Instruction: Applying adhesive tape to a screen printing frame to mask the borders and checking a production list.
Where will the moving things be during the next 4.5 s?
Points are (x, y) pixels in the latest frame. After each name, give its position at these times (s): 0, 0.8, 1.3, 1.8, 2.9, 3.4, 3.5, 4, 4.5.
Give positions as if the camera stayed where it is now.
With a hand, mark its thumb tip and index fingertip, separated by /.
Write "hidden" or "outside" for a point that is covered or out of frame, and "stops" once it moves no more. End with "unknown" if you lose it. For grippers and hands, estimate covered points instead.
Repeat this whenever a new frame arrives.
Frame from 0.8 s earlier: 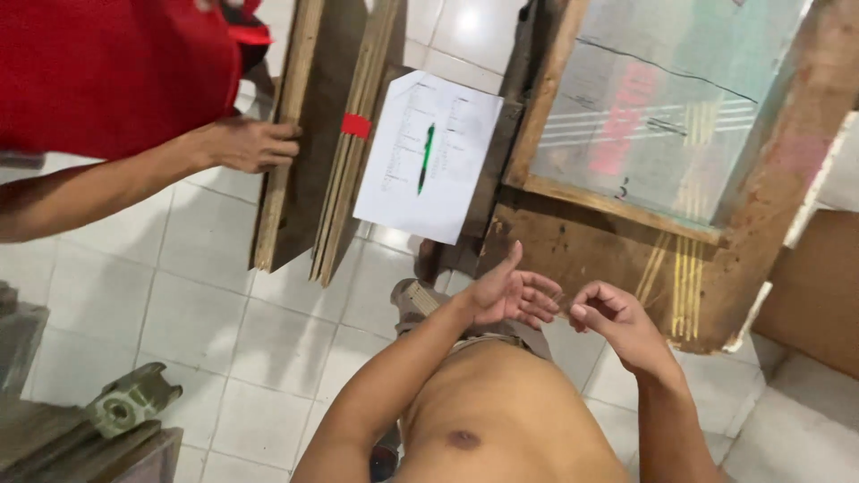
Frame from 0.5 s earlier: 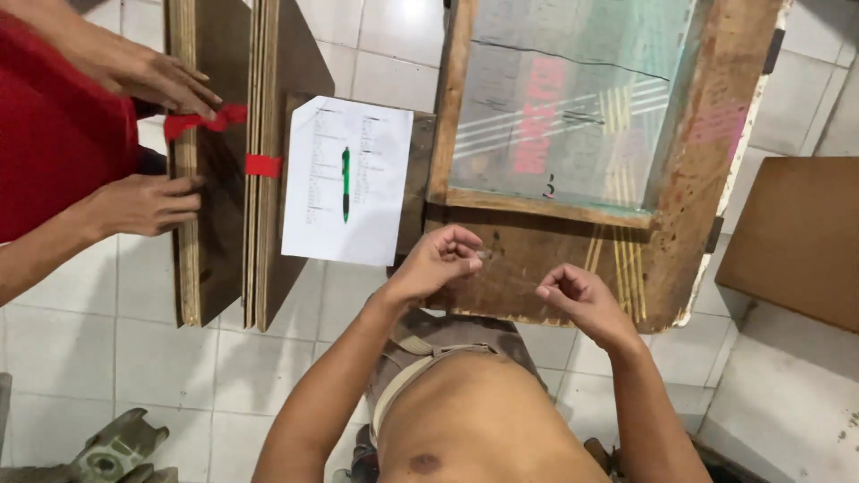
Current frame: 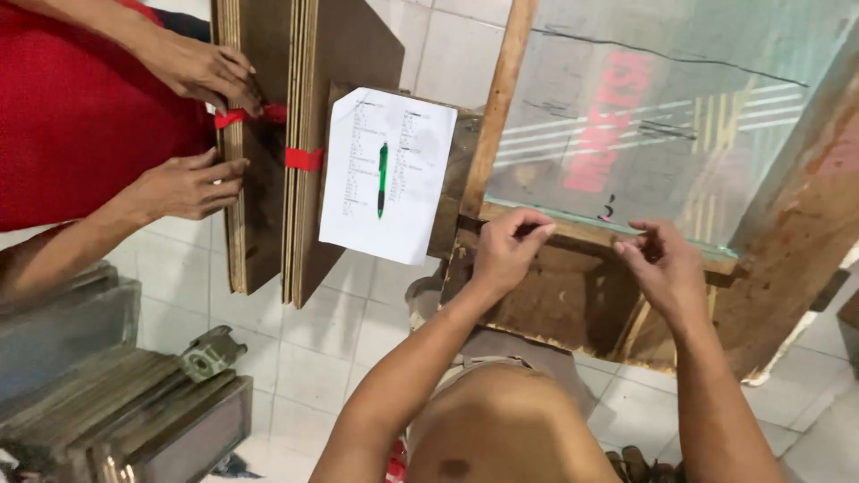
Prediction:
strip of clear adhesive tape: (585, 236) (602, 181) (677, 12) outside outside outside outside hidden hidden
left hand: (551, 228)/(551, 224) (573, 166)/(561, 154) (644, 1)/(625, 10) outside (690, 54)/outside (690, 76)/outside (685, 68)/outside (594, 101)/(583, 32) (336, 292)/(338, 271)
right hand: (619, 248)/(628, 233) (636, 197)/(653, 171) (707, 31)/(727, 27) (700, 4)/outside (710, 1)/outside outside (732, 7)/outside (685, 71)/(737, 14) (390, 248)/(401, 234)

